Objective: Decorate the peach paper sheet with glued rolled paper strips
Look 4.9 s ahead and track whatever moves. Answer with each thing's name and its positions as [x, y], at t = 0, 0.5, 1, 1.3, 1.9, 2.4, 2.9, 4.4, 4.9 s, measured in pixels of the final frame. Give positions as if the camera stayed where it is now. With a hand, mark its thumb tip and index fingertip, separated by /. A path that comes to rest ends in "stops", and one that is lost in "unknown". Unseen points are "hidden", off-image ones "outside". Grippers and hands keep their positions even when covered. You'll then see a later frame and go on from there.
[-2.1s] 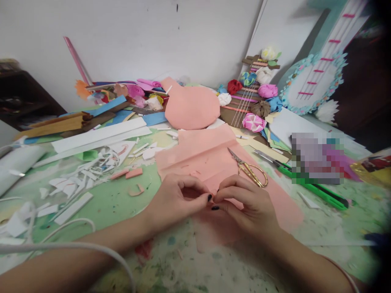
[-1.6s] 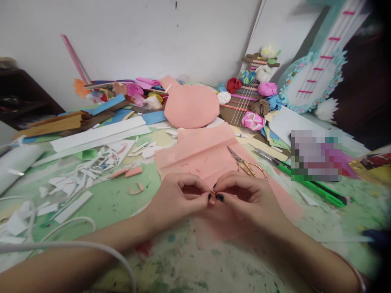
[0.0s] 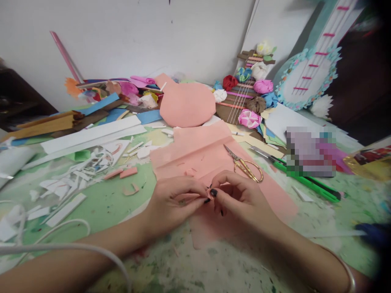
small rolled peach paper piece: [208, 193] [207, 191] [207, 190] [206, 194] [207, 193] [206, 188] [205, 189] [207, 207] [211, 217]
blue hot glue gun: [375, 237] [375, 237] [375, 237] [375, 237] [375, 237] [375, 237] [375, 237] [375, 237] [378, 267]
left hand: [206, 198]/[210, 201] [203, 194]/[207, 195] [209, 194]/[206, 191] [211, 198]/[205, 191] [209, 197]/[205, 198] [206, 195]/[206, 197] [206, 193]/[209, 189] [215, 215]/[207, 208] [218, 226]/[211, 220]
right hand: [213, 192]/[213, 194] [211, 195]/[211, 195] [209, 192]/[211, 190] [206, 197]/[209, 195] [212, 198]/[214, 198] [211, 194]/[212, 193] [211, 191]/[211, 192] unknown

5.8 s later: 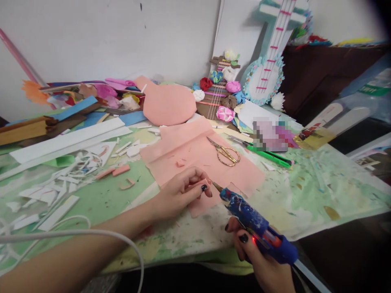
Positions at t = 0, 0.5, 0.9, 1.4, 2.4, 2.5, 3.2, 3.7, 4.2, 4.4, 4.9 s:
right hand: [238, 230]/[232, 235] [231, 227]/[235, 239] [229, 226]/[233, 237] [230, 226]/[235, 239] [230, 227]/[237, 240] [229, 227]/[236, 240] [228, 227]/[234, 238] [230, 227]/[238, 242] [230, 227]/[239, 243] [230, 227]/[237, 239] [230, 229]/[236, 239]

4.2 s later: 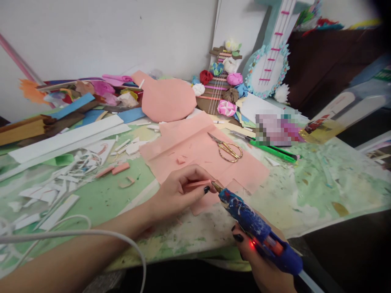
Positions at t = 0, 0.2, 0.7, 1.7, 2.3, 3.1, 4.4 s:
blue hot glue gun: [258, 230] [259, 231] [258, 230] [258, 230] [258, 231] [298, 184] [331, 214]
left hand: [209, 188]/[215, 186] [210, 189]/[214, 187] [211, 187]/[216, 185] [212, 187]/[216, 184] [213, 185]/[216, 182] [213, 184]/[213, 186] [207, 181]/[210, 180]
right hand: [233, 226]/[243, 242] [233, 226]/[240, 238] [233, 228]/[240, 238] [233, 226]/[241, 239] [232, 229]/[235, 234] [299, 192]/[302, 181] [252, 166]/[248, 163]

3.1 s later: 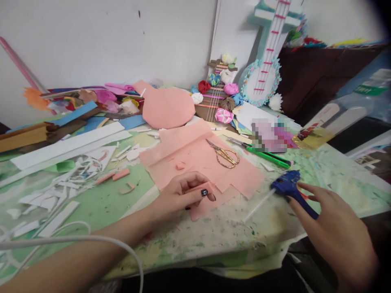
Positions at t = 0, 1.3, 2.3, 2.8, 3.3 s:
blue hot glue gun: [291, 189] [319, 217] [312, 185] [266, 217] [260, 213]
right hand: [292, 197]/[296, 186] [248, 171]/[244, 169] [303, 197]/[308, 189] [271, 231]/[244, 230] [264, 226]/[240, 226]

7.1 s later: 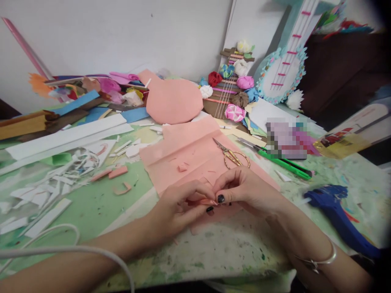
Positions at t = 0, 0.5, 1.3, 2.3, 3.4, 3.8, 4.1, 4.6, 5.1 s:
small rolled peach paper piece: [210, 201] [209, 200] [205, 191] hidden hidden hidden hidden hidden hidden
peach paper strip: hidden hidden hidden [235, 178] [207, 186] [204, 183] [200, 180] [201, 182] [204, 180]
left hand: [210, 206]/[215, 204] [212, 205]/[213, 176] [211, 197]/[208, 172] [205, 207]/[217, 191] [207, 185]/[206, 184] [205, 184]/[206, 183] [203, 181]/[201, 176] [204, 182]/[199, 178] [206, 187]/[203, 182]
right hand: [215, 202]/[212, 199] [214, 202]/[212, 200] [210, 187]/[209, 192] [248, 160]/[249, 162] [214, 173]/[216, 176] [219, 174]/[214, 172] [219, 176]/[212, 176] [215, 182]/[207, 185] [204, 184]/[214, 190]

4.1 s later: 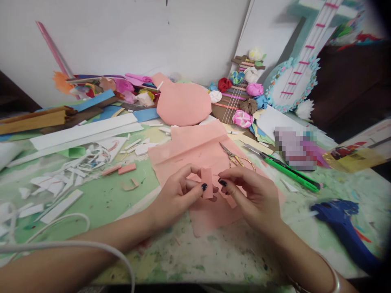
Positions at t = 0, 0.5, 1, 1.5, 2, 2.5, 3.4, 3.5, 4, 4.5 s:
left hand: [210, 184]/[208, 179] [211, 185]/[206, 181] [213, 190]/[210, 185] [212, 193]/[209, 185] [209, 190]/[210, 178] [207, 194]/[213, 182] [208, 191]/[209, 181] [208, 191]/[210, 181] [207, 192]/[211, 181] [206, 193]/[211, 188]
right hand: [226, 181]/[219, 180] [222, 186]/[213, 189] [211, 187]/[219, 194] [217, 189]/[217, 198] [215, 188]/[214, 193] [217, 190]/[215, 196] [212, 189]/[213, 193] [215, 188]/[211, 192] [219, 189]/[215, 194] [220, 187]/[216, 192]

